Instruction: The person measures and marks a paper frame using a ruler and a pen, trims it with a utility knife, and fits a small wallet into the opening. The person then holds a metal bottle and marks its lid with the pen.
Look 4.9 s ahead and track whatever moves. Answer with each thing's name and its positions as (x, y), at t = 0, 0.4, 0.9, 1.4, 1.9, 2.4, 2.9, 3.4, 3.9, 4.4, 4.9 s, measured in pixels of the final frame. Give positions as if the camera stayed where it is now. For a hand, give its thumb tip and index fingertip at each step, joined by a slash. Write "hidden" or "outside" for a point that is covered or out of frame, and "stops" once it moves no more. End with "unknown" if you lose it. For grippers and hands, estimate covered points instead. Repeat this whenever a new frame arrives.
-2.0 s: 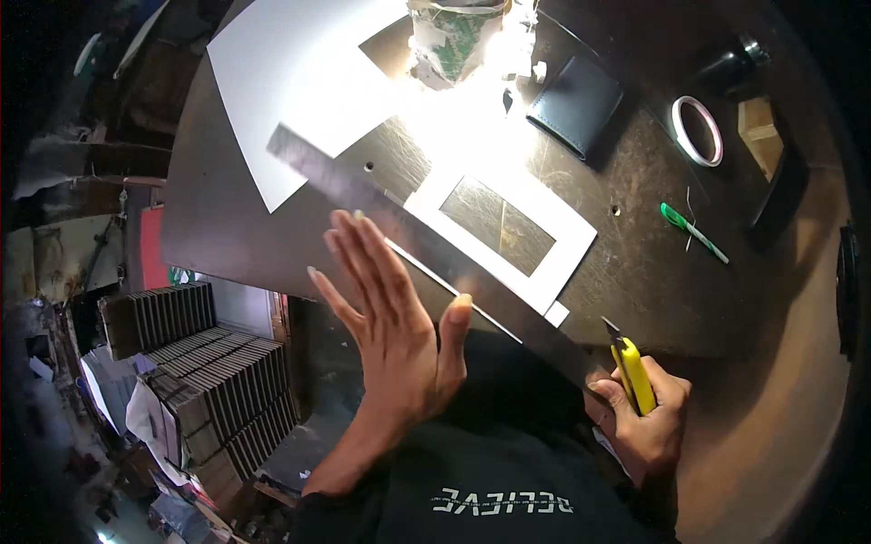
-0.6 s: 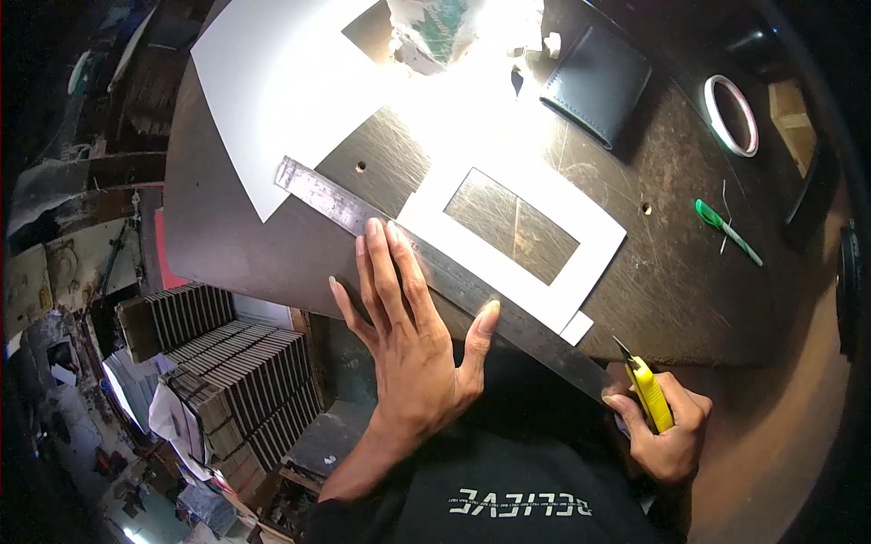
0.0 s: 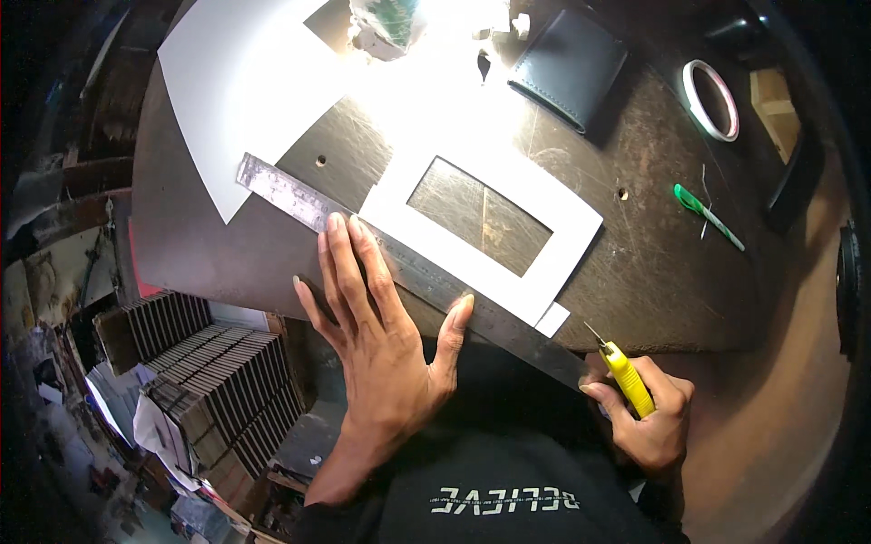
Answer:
steel ruler: (415, 272) (413, 269) (408, 255) (417, 255) (418, 258) (422, 264) (432, 267) (578, 247) (669, 224) stops
white paper frame: (479, 220) (479, 220) (479, 220) (479, 220) (479, 220) (479, 220) (479, 220) (479, 220) (484, 265) (508, 369) (471, 361)
yellow utility knife: (626, 378) (626, 376) (543, 309) (494, 281) (475, 278) (566, 347) (574, 334) (674, 346) (705, 199) stops
left hand: (460, 306)/(354, 233) (458, 303)/(352, 230) (467, 303)/(364, 228) (473, 308)/(372, 228) (465, 296)/(374, 232) (458, 299)/(361, 219) (458, 290)/(358, 221) (418, 293)/(384, 241) (456, 330)/(459, 342) (425, 399)/(427, 379) (410, 389)/(420, 372)
right hand: (591, 389)/(609, 367) (592, 388)/(609, 366) (543, 339)/(540, 291) (504, 314)/(496, 270) (502, 315)/(508, 293) (585, 373)/(594, 349) (583, 363)/(600, 343) (640, 368)/(672, 335) (612, 265)/(628, 200) (459, 408)/(463, 391) (497, 432)/(484, 401)

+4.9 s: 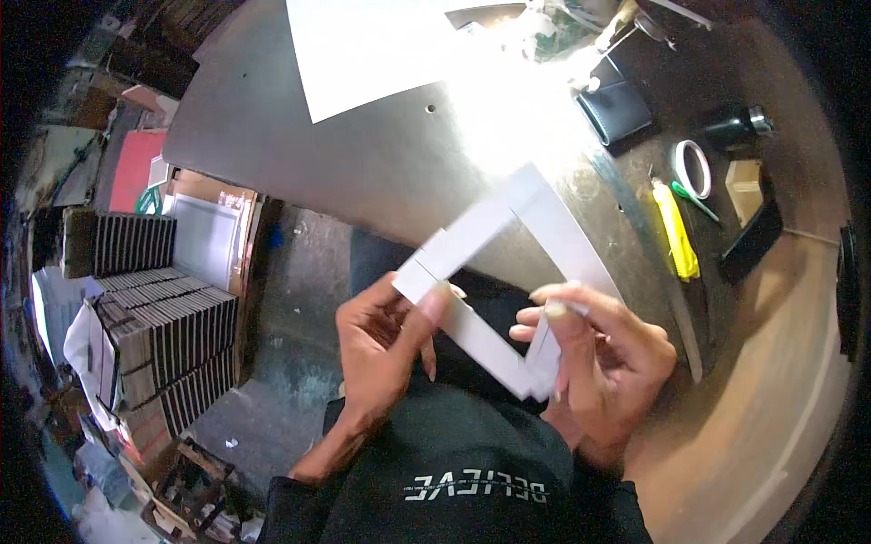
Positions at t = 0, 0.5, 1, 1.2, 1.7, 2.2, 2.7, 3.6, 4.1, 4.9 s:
white paper frame: (510, 279) (489, 247) (396, 238) (442, 238) (500, 253) (517, 255) (525, 237) (543, 230) (528, 242) (510, 280)
black wallet: (615, 112) (615, 112) (615, 112) (614, 112) (508, 237) (525, 242) (531, 238) (532, 241) (535, 237) (523, 300)
long white paper strip: hidden (668, 241) outside stops
left hand: (449, 299)/(450, 295) (474, 331)/(469, 337) (352, 285)/(355, 280) (393, 273)/(396, 265) (448, 213)/(455, 205) (474, 200)/(478, 190) (487, 189)/(487, 188) (418, 257)/(440, 187) (520, 254)/(484, 209) (510, 326)/(488, 265)
right hand: (548, 313)/(542, 284) (658, 244)/(651, 228) (640, 145)/(627, 87) (632, 131)/(612, 80) (560, 254)/(516, 193) (564, 272)/(538, 208) (565, 273)/(581, 203) (577, 276)/(595, 231) (590, 277)/(583, 267) (573, 316)/(579, 288)

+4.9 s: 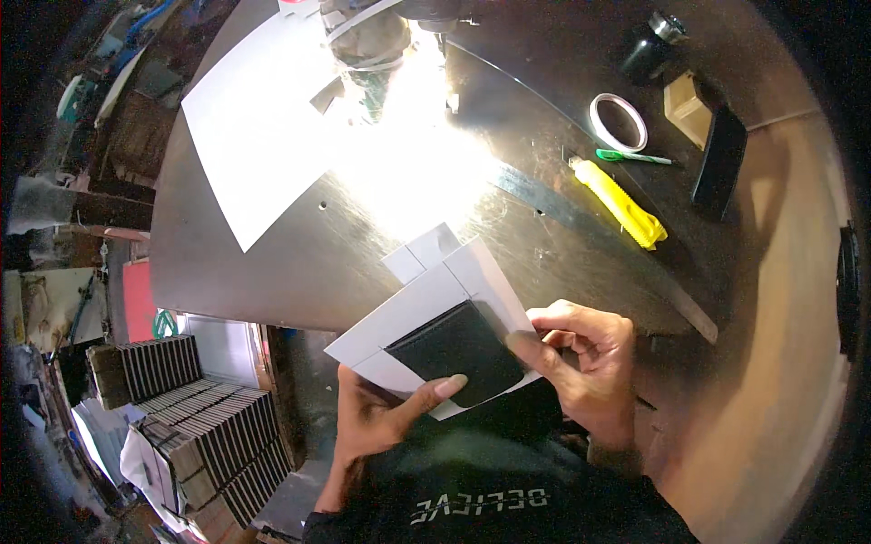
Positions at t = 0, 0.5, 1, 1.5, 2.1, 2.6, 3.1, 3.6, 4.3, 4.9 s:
white paper frame: (442, 337) (448, 342) (461, 348) (461, 344) (459, 324) (458, 326) (439, 316) (413, 276) (397, 269) (409, 276)
black wallet: (456, 354) (460, 357) (475, 359) (470, 354) (467, 332) (461, 337) (451, 320) (436, 314) (544, 92) (544, 92)
left hand: (457, 378)/(423, 328) (457, 386)/(425, 330) (470, 401)/(452, 331) (381, 315)/(402, 321) (467, 355)/(452, 316) (454, 359)/(439, 314) (386, 317)/(398, 325) (362, 289)/(371, 258) (358, 271)/(292, 233) (360, 312)/(327, 275)
right hand: (515, 351)/(515, 321) (522, 350)/(518, 327) (531, 350)/(530, 326) (521, 339)/(519, 315) (519, 314)/(525, 283) (517, 329)/(523, 297) (433, 365)/(485, 270) (426, 350)/(456, 263) (568, 127)/(588, 88) (649, 166)/(643, 147)

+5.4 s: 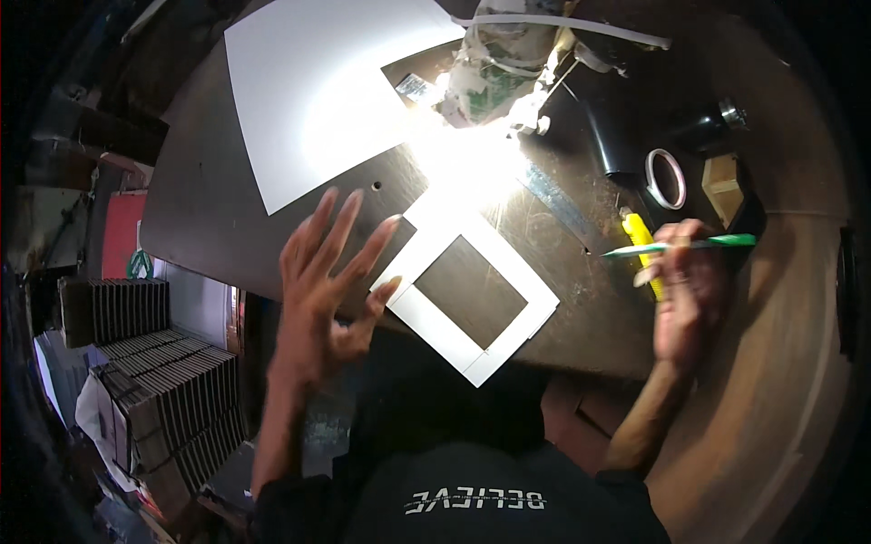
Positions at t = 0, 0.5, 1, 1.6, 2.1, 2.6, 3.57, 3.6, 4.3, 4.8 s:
steel ruler: (602, 248) (602, 248) (602, 248) (602, 248) (602, 248) (602, 248) (610, 268) (605, 267) (551, 351) (541, 360)
white paper frame: (468, 291) (472, 282) (465, 262) (460, 259) (462, 258) (456, 258) (461, 258) (464, 260) (464, 278) (468, 281)
green pen: (680, 245) (549, 229) (594, 299) (588, 302) (590, 304) (603, 312) (643, 278) (643, 279) (678, 378) (676, 382)
left hand: (391, 283)/(391, 229) (402, 283)/(432, 211) (397, 287)/(423, 193) (385, 288)/(421, 191) (386, 293)/(424, 195) (387, 297)/(421, 196) (416, 306)/(386, 221) (417, 314)/(386, 231) (397, 322)/(402, 263) (400, 329)/(405, 271)
right hand: (674, 244)/(672, 233) (488, 239)/(496, 216) (528, 310)/(542, 296) (519, 306)/(537, 299) (519, 305)/(539, 298) (540, 306)/(554, 295) (626, 288)/(644, 271) (624, 296)/(645, 281) (657, 354)/(676, 366) (650, 360)/(670, 373)

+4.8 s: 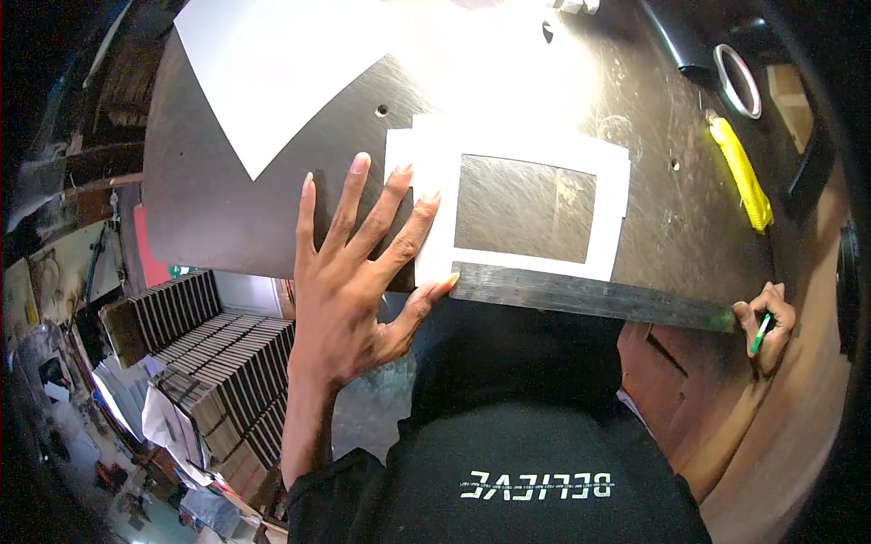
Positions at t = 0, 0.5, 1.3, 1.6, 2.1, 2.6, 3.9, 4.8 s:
steel ruler: (619, 301) (626, 303) (696, 167) (719, 192) stops
white paper frame: (521, 209) (504, 208) (445, 174) (467, 182) (471, 186) (476, 183) (468, 164) (425, 214)
yellow utility knife: (740, 171) (740, 171) (740, 171) (740, 171) (740, 171) (740, 171) (751, 169) (576, 228)
green pen: (762, 330) (761, 331) (775, 254) (767, 231) (629, 219) (638, 215) (619, 47) (619, 47)
left hand: (443, 281)/(436, 207) (423, 271)/(416, 199) (455, 284)/(383, 232) (469, 281)/(417, 220) (478, 290)/(420, 223) (475, 290)/(420, 223) (444, 269)/(444, 197) (507, 230)/(447, 157)
right hand: (734, 297)/(754, 315) (730, 301)/(756, 318) (750, 217)/(761, 231) (783, 205)/(699, 199) (541, 231)/(555, 214) (548, 224)/(562, 209) (734, 152)/(756, 122) (594, 276)/(605, 230)

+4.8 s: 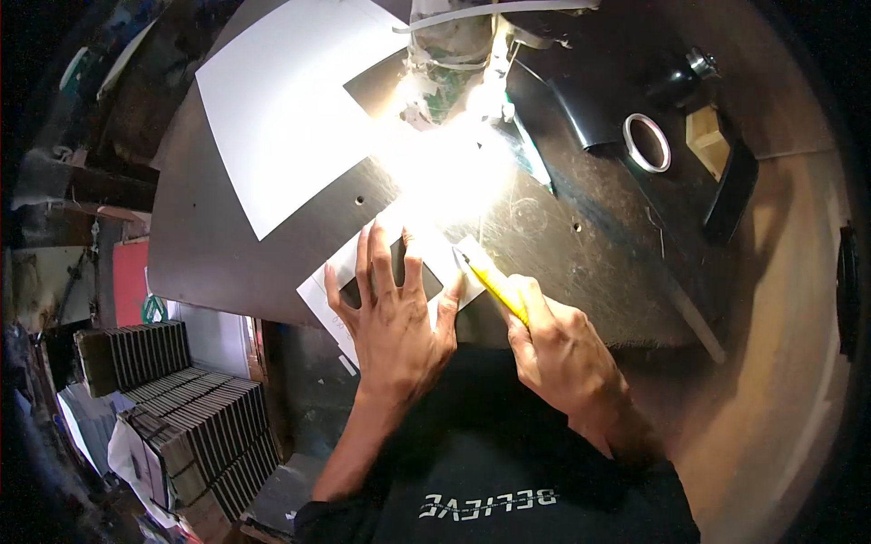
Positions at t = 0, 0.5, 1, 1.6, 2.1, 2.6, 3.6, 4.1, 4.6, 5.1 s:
white paper frame: (388, 279) (388, 278) (394, 233) (404, 243) (401, 247) (392, 269) (406, 333) (633, 78) (571, 56) (571, 56)
yellow utility knife: (497, 283) (545, 339) (645, 215) stops
green pen: (528, 147) (528, 147) (531, 152) (545, 242) (533, 243) (566, 216) (603, 238) (753, 201) (705, 128) (769, 215)
left hand: (450, 291)/(405, 236) (434, 285)/(400, 233) (381, 271)/(333, 235) (393, 303)/(364, 218) (392, 310)/(352, 225) (317, 346)/(300, 324) (361, 368)/(351, 333) (455, 258)/(445, 208) (438, 251)/(430, 218) (452, 268)/(429, 223)
right hand: (517, 318)/(519, 282) (554, 366)/(560, 340) (553, 152)/(570, 140) (475, 265)/(482, 245) (477, 254)/(481, 247) (547, 253)/(538, 228) (558, 278)/(536, 229) (703, 163)/(676, 164) (672, 111)/(672, 134) (754, 179)/(740, 180)

